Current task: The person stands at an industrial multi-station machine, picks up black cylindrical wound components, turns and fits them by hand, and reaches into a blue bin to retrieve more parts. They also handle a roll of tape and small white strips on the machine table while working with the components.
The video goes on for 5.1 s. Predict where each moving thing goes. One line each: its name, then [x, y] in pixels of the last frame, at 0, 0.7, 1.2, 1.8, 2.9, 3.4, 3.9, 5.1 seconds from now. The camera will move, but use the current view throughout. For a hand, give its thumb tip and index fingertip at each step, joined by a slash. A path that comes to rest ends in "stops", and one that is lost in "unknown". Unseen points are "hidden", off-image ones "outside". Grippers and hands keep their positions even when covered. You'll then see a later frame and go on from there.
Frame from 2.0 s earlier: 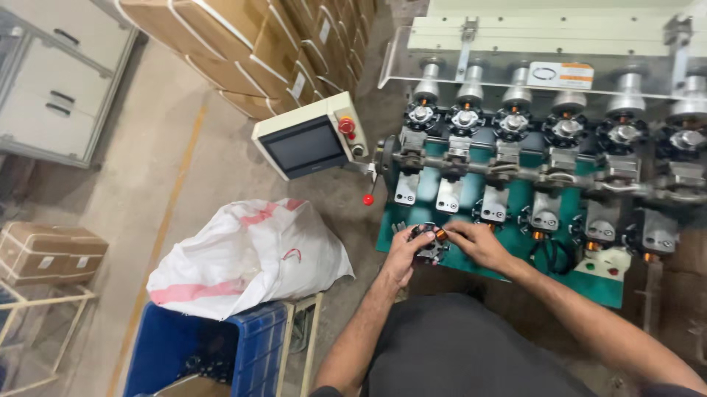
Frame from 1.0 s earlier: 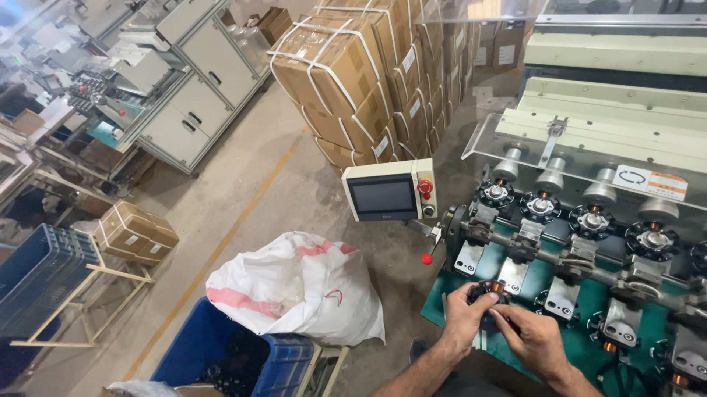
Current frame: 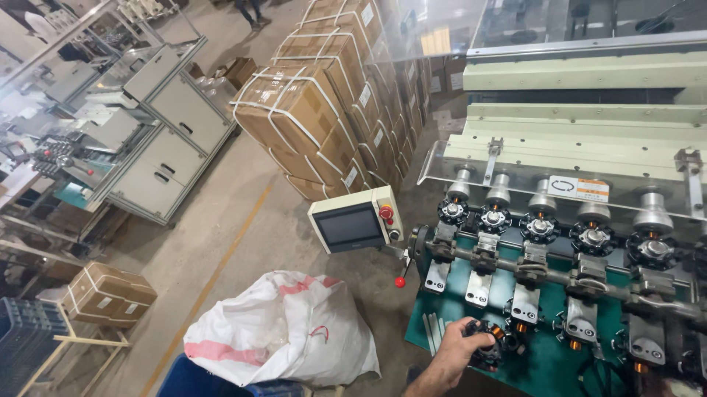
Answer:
black wound stator: [484, 343] [469, 360] [476, 357] [403, 315] [464, 342] [449, 298] [446, 297] [449, 313]
white tape strip: [449, 323] [449, 323] [449, 323] [449, 323] [487, 304] [470, 303] [464, 306] [460, 312]
left hand: [489, 339]/[487, 335] [473, 354]/[472, 350] [481, 350]/[479, 347] [404, 308]/[406, 309] [460, 341]/[473, 330] [460, 300]/[454, 277] [455, 302]/[448, 281] [443, 307]/[457, 300]
right hand: [623, 364]/[647, 358] [595, 373]/[639, 362] [602, 376]/[654, 373] [446, 329]/[444, 333] [492, 301]/[494, 310] [467, 320]/[481, 313] [465, 311]/[473, 314] [475, 313]/[477, 311]

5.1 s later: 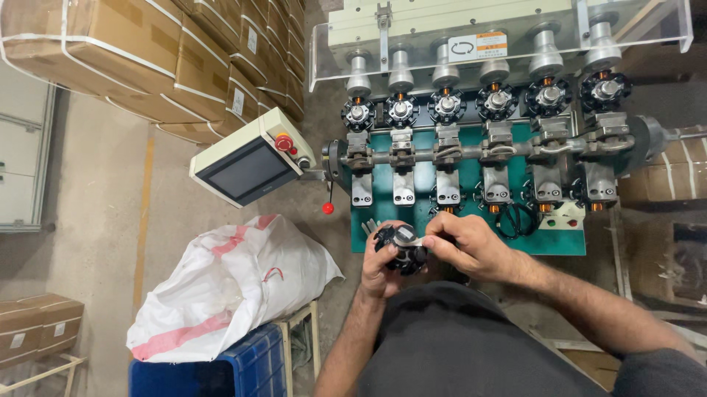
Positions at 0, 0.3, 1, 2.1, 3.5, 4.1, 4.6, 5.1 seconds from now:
black wound stator: [401, 249] [400, 250] [388, 236] [399, 225] [205, 367] [213, 365] [236, 301] [310, 272]
white tape strip: [412, 243] [422, 225] [408, 230] [394, 228] hidden hidden hidden hidden
left hand: [393, 247]/[404, 229] [391, 249]/[400, 228] [402, 231]/[390, 217] [394, 225]/[394, 205] [223, 356]/[206, 357] [227, 355]/[213, 357] [248, 298]/[241, 291] [313, 268]/[316, 264]
right hand: [429, 241]/[430, 237] [437, 229]/[437, 232] [429, 238]/[435, 244] [441, 207]/[440, 191] [192, 291]/[194, 289] [206, 294]/[201, 279] [299, 280]/[297, 283] [358, 248]/[358, 252]

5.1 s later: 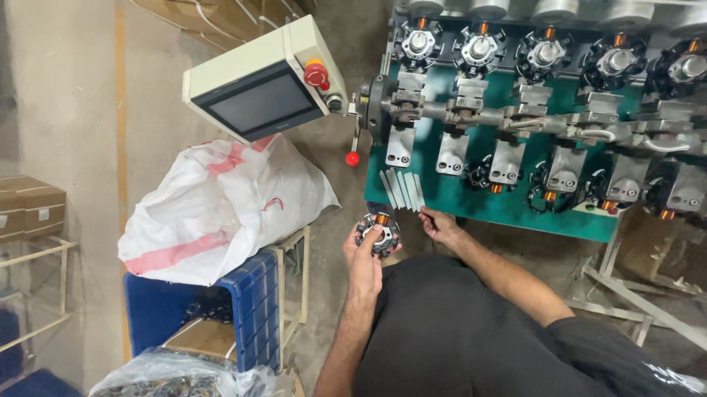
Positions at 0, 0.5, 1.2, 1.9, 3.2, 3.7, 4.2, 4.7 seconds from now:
black wound stator: [378, 234] [395, 225] [447, 221] [479, 180] stops
black wound stator: [503, 180] [503, 180] [503, 180] [463, 175] [467, 206] [463, 223] [455, 216] [381, 208]
white tape strip: [419, 192] [394, 195] [469, 227] hidden hidden hidden hidden hidden
left hand: [377, 226]/[378, 219] [389, 234]/[388, 205] [465, 245]/[463, 219] [478, 176]/[472, 157] [469, 213]/[475, 196] [469, 218]/[465, 202] [449, 199]/[457, 196] [384, 201]/[385, 199]
right hand: [415, 197]/[414, 203] [409, 198]/[412, 207] [481, 225]/[486, 215] [497, 175]/[489, 171] [483, 195]/[475, 200] [479, 210]/[475, 201] [466, 218]/[467, 210] [411, 209]/[410, 214]

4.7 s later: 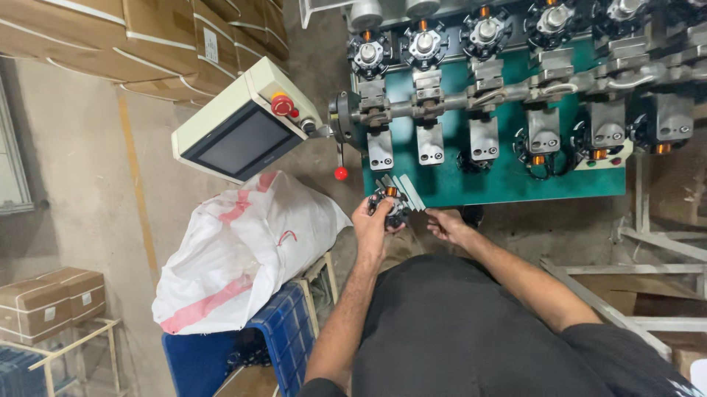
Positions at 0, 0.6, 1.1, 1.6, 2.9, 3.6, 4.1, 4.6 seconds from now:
black wound stator: [387, 207] [401, 221] [445, 216] [432, 196] [438, 172] stops
black wound stator: [538, 149] [538, 149] [538, 149] [538, 149] [479, 182] [484, 219] [454, 192] [388, 212]
white tape strip: [412, 192] [418, 209] [447, 207] hidden hidden hidden hidden hidden
left hand: [389, 201]/[390, 199] [410, 222]/[398, 207] [456, 224]/[445, 189] [436, 181]/[432, 180] [488, 177]/[477, 165] [455, 187]/[475, 193] [441, 184]/[441, 172] [384, 204]/[387, 199]
right hand: [419, 204]/[420, 210] [434, 217]/[446, 220] [474, 232]/[470, 207] [436, 183]/[438, 181] [506, 176]/[502, 175] [486, 192]/[477, 183] [465, 203]/[458, 194] [418, 206]/[420, 214]

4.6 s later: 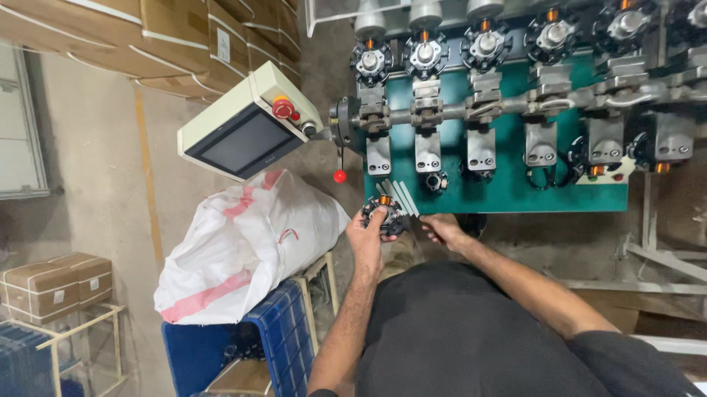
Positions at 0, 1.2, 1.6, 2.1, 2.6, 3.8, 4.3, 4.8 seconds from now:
black wound stator: [383, 217] [441, 228] [431, 224] [436, 177] [442, 176] stops
black wound stator: [597, 159] [597, 159] [597, 159] [597, 159] [595, 158] [463, 197] [456, 197] [367, 217]
white tape strip: [409, 198] [449, 222] hidden hidden hidden hidden hidden hidden
left hand: [381, 209]/[384, 204] [455, 241]/[445, 211] [439, 221]/[434, 216] [460, 181]/[458, 168] [587, 117]/[600, 126] [463, 183]/[455, 170] [450, 185]/[452, 180] [364, 210]/[367, 207]
right hand: [416, 213]/[418, 220] [473, 241]/[469, 217] [440, 224]/[445, 219] [514, 198]/[505, 194] [654, 124]/[602, 152] [499, 202]/[496, 194] [465, 226]/[465, 221] [413, 212]/[416, 223]

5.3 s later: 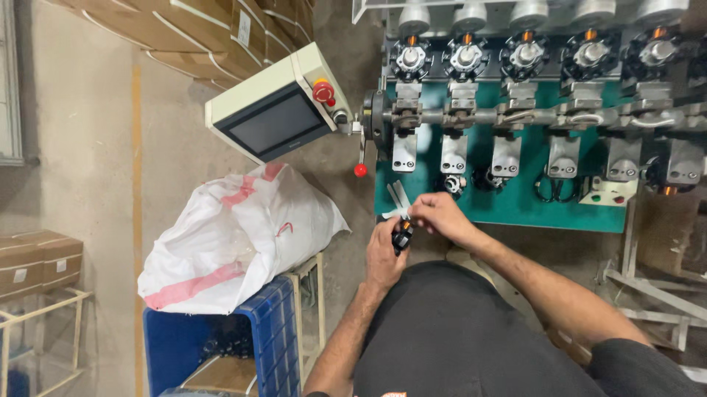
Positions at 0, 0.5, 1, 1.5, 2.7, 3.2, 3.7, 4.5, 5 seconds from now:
black wound stator: [401, 234] [459, 227] [467, 249] [456, 181] hidden hidden hidden hidden hidden
black wound stator: [672, 176] [672, 176] [672, 176] [672, 176] [672, 176] [675, 186] [639, 237] [518, 218] [490, 226]
white tape strip: [397, 213] [461, 209] hidden hidden hidden hidden hidden hidden hidden
left hand: [407, 244]/[398, 219] [446, 224]/[462, 208] [469, 244]/[478, 225] [469, 173]/[464, 166] [548, 244]/[542, 242] [654, 166]/[647, 169] [643, 247]/[656, 216] [509, 198]/[529, 205] [478, 199]/[498, 209]
right hand: [411, 209]/[416, 219] [478, 206]/[484, 208] [471, 246]/[475, 239] [452, 181]/[458, 186] outside outside [640, 207]/[654, 237] [564, 229]/[558, 219] [511, 215]/[500, 204]

